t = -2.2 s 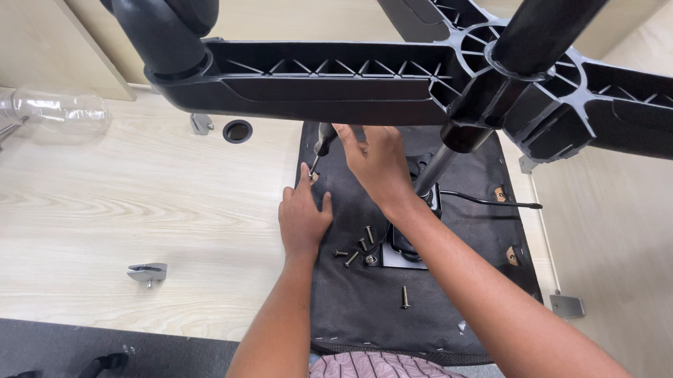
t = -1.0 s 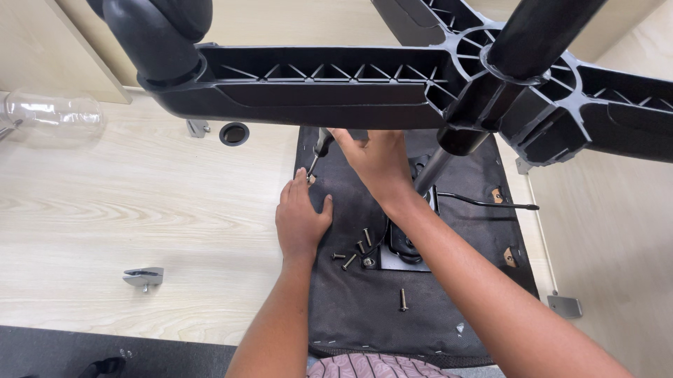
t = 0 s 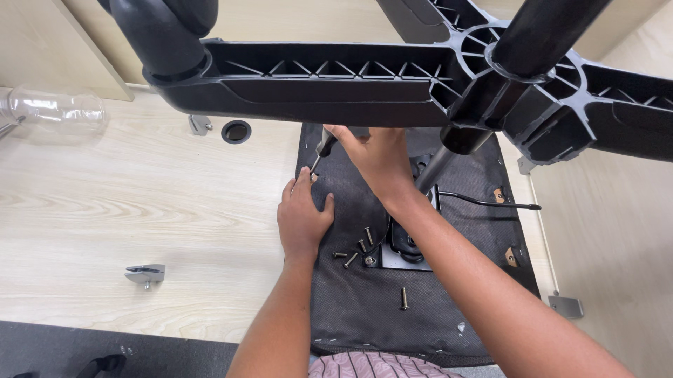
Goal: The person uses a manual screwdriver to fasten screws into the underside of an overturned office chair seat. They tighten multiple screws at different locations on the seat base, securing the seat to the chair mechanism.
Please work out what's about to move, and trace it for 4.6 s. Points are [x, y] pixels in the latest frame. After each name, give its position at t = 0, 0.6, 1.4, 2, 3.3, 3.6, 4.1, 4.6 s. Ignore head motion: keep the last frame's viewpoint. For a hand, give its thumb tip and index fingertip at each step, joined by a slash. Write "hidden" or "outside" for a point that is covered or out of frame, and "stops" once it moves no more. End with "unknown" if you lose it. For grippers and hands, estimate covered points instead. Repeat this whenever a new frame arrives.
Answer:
right hand: [327, 122]/[338, 124] [333, 126]/[342, 123] [338, 122]/[341, 121] [347, 121]/[343, 120] [346, 124]/[348, 126] [340, 120]/[342, 121] [342, 126]/[344, 126] [332, 132]/[347, 138]

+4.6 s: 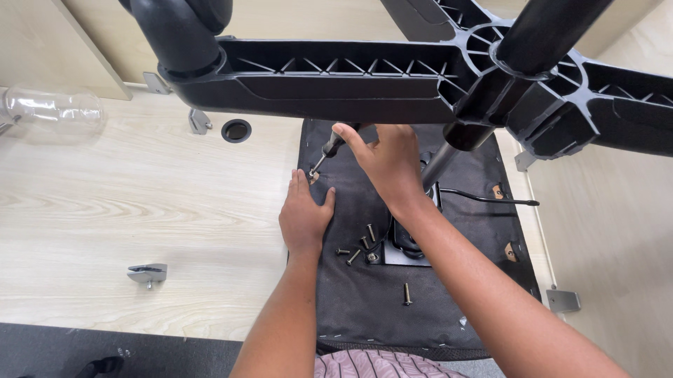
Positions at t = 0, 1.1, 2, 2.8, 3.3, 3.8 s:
right hand: [338, 129]/[353, 135] [341, 120]/[345, 120] [335, 128]/[339, 126] [340, 121]/[341, 129] [321, 126]/[334, 127] [330, 123]/[336, 121]

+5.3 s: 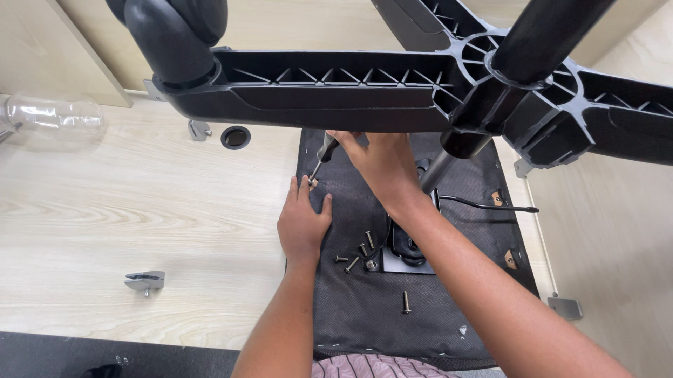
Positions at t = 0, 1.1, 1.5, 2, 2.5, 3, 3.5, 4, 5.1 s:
right hand: [331, 131]/[341, 134] [349, 135]/[338, 128] [340, 135]/[340, 139] [329, 132]/[336, 137] [332, 132]/[340, 139] [322, 137]/[343, 147] [334, 133]/[341, 138] [327, 137]/[348, 153] [343, 139]/[343, 151]

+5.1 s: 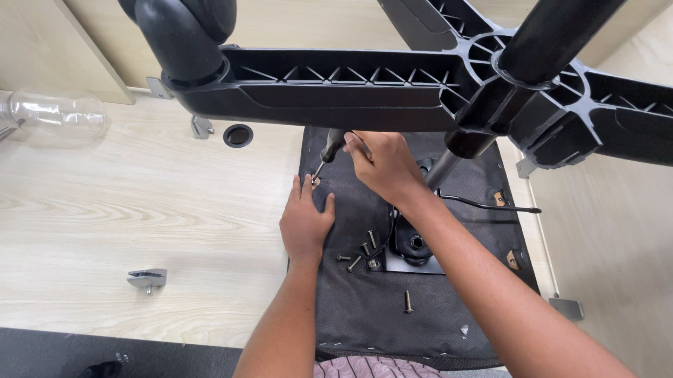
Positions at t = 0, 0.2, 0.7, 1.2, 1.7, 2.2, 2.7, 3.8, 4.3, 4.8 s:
right hand: [347, 138]/[347, 151] [338, 137]/[348, 140] [342, 130]/[345, 137] [342, 131]/[347, 144] [337, 133]/[346, 141] [340, 137]/[344, 144] [336, 137]/[349, 144] [330, 132]/[336, 143] [331, 142]/[346, 150] [338, 137]/[351, 150]

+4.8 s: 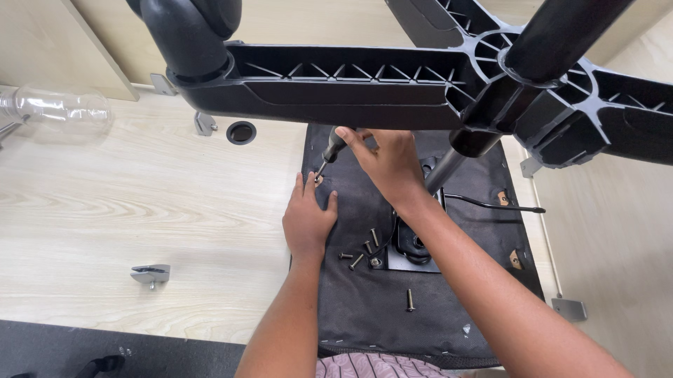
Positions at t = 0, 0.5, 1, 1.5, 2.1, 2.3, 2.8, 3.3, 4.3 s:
right hand: [343, 134]/[356, 148] [340, 138]/[351, 143] [346, 130]/[352, 143] [343, 131]/[351, 144] [344, 134]/[353, 141] [358, 139]/[354, 144] [360, 134]/[356, 133] [349, 139]/[360, 141] [354, 139]/[348, 132]

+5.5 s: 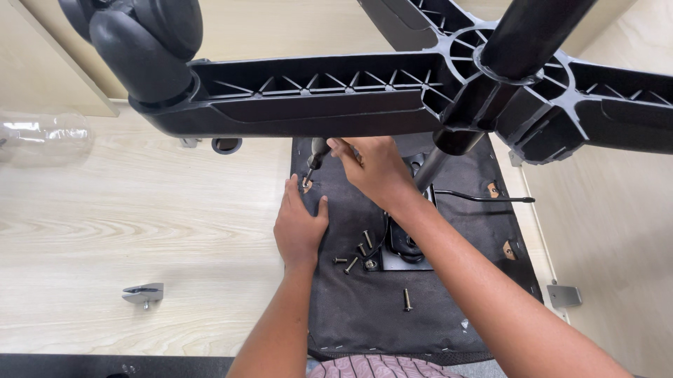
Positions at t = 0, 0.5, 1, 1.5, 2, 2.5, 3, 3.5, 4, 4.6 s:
black and grey screwdriver: [317, 156] [315, 159] [315, 162] [318, 161] [317, 163] [318, 163] [326, 160] [317, 160] [323, 161] [344, 163]
right hand: [327, 140]/[328, 141] [321, 149]/[340, 154] [321, 153]/[343, 162] [327, 151]/[344, 159] [323, 149]/[332, 155] [328, 153]/[321, 138] [328, 146]/[341, 145] [324, 148]/[336, 159] [317, 148]/[340, 147] [341, 150]/[363, 167]

